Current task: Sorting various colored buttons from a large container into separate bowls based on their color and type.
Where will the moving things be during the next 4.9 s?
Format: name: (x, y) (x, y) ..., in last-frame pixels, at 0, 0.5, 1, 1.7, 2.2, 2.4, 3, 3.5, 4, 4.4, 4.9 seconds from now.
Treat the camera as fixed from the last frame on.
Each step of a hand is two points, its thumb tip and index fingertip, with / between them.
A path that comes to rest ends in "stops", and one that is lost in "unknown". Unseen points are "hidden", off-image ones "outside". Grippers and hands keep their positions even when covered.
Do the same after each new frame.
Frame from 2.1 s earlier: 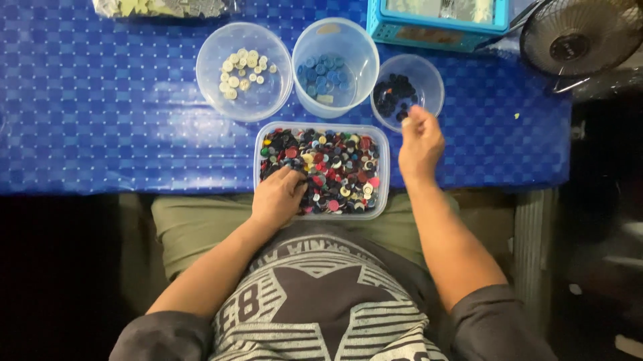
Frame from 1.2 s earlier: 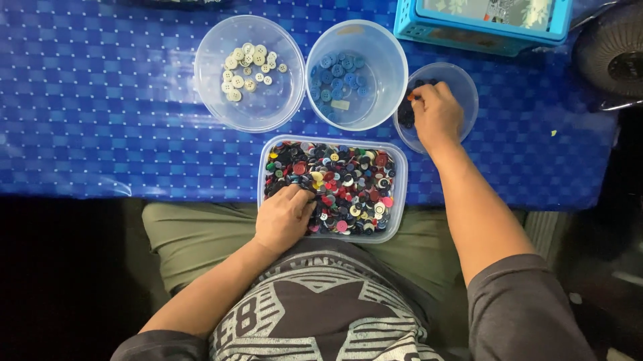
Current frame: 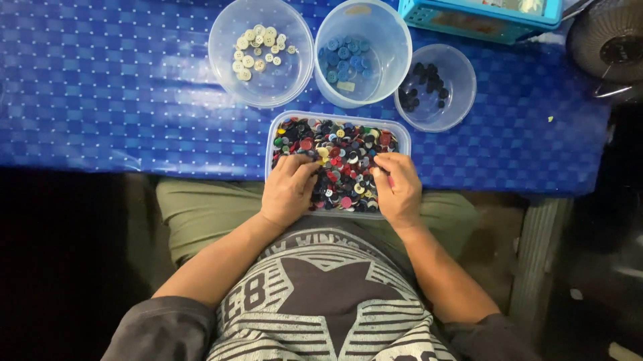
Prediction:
black button: hidden hidden hidden (317, 174) (326, 179) (327, 178) (331, 181) (320, 184) (333, 182) hidden hidden
left hand: (314, 173)/(317, 166) (317, 180)/(322, 161) (310, 169)/(312, 162) (314, 176)/(318, 161) (319, 180)/(324, 162) (320, 181)/(325, 165) (323, 178)/(323, 170) (310, 159)/(319, 162) (321, 166)/(325, 164) (325, 180)/(325, 169) (321, 180)/(323, 172)
right hand: (378, 166)/(375, 160) (343, 193)/(349, 178) (362, 176)/(360, 174) (361, 179)/(360, 176) (332, 187)/(332, 178) (332, 185)/(334, 175) (338, 185)/(337, 175) (323, 192)/(322, 183) (338, 180)/(340, 188) (408, 153)/(417, 137) (374, 174)/(373, 163)

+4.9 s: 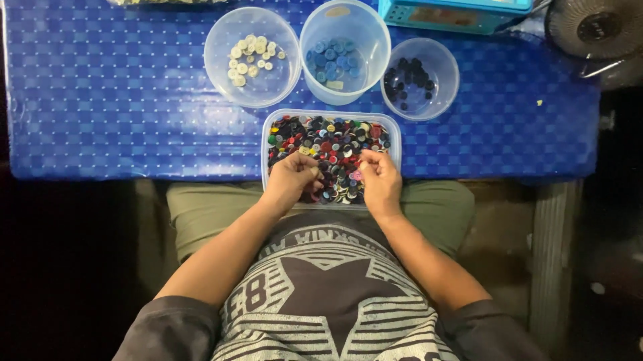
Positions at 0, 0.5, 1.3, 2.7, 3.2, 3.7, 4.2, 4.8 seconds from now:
white button: hidden hidden hidden (339, 162) (307, 125) (269, 82) hidden hidden
left hand: (315, 172)/(316, 165) (312, 168)/(315, 160) (318, 167)/(315, 151) (319, 173)/(321, 165) (334, 181)/(334, 168) (269, 98)/(260, 87) (315, 174)/(311, 173) (308, 163)/(306, 164)
right hand: (366, 164)/(365, 154) (353, 169)/(355, 153) (346, 167)/(346, 162) (338, 167)/(340, 153) (339, 171)/(336, 166) (349, 168)/(347, 166) (348, 166)/(346, 162) (340, 171)/(345, 158)

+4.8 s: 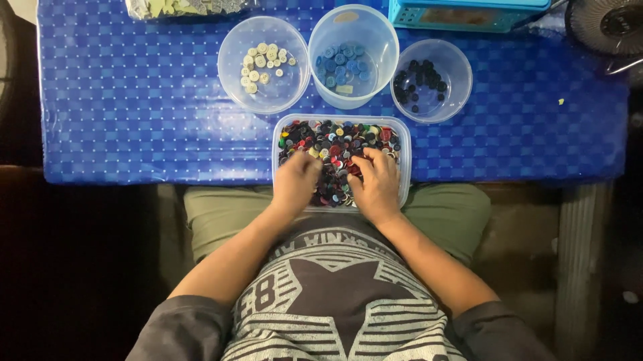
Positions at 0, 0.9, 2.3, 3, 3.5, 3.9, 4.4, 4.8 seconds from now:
cream button: hidden hidden (312, 177) (313, 175) (300, 162) (309, 169) hidden hidden
left hand: (317, 167)/(316, 167) (308, 172)/(308, 168) (313, 176)/(311, 169) (314, 173)/(313, 168) (303, 161)/(313, 169) (310, 167)/(312, 170) (265, 82)/(252, 66) (310, 168)/(311, 162)

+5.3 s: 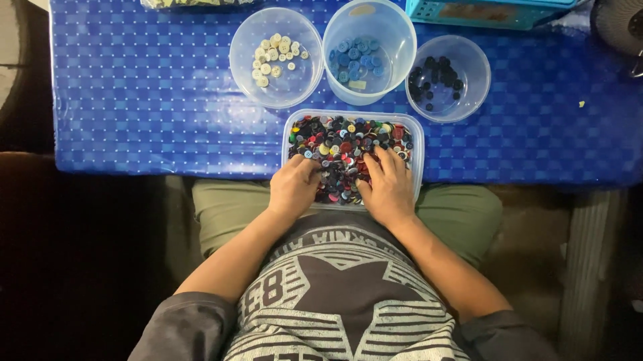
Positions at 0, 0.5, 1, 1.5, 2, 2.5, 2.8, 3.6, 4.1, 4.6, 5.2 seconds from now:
left hand: (318, 176)/(317, 168) (311, 154)/(309, 151) (267, 77)/(264, 71) (257, 73)/(257, 65) (274, 70)/(269, 70) (286, 80)/(288, 70) (273, 80)/(280, 68) (320, 181)/(323, 159) (235, 247)/(227, 250) (232, 312)/(241, 306) (221, 328)/(230, 327)
right hand: (359, 181)/(366, 157) (359, 181)/(366, 156) (359, 180)/(367, 155) (363, 175)/(367, 153) (361, 176)/(367, 153) (360, 178)/(366, 153) (360, 179)/(368, 154) (360, 181)/(364, 159) (368, 176)/(369, 159) (372, 171)/(373, 156) (373, 175)/(373, 159)

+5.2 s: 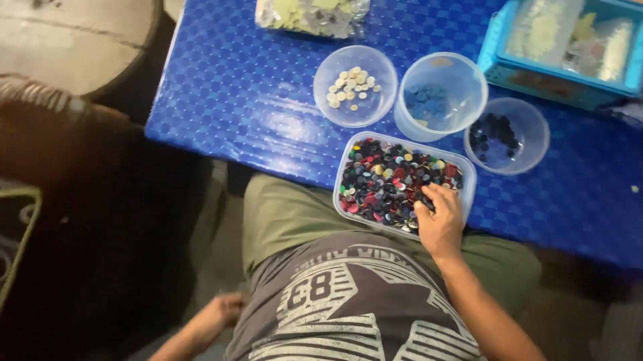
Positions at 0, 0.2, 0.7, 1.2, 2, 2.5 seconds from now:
left hand: (245, 310)/(253, 312) (253, 306)/(259, 300) (266, 181)/(246, 171) (251, 243)/(244, 233) (255, 270)/(252, 268) (245, 292)/(251, 290)

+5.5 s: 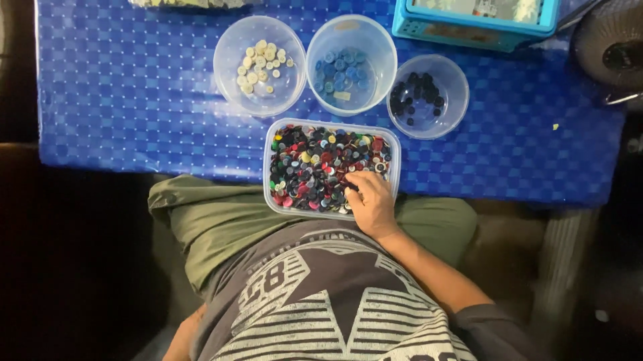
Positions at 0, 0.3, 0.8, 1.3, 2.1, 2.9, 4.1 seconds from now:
right hand: (348, 187)/(346, 178) (351, 187)/(349, 175) (350, 188)/(348, 178) (352, 185)/(350, 175) (350, 186)/(348, 178) (339, 184)/(342, 182) (356, 178)/(356, 169)

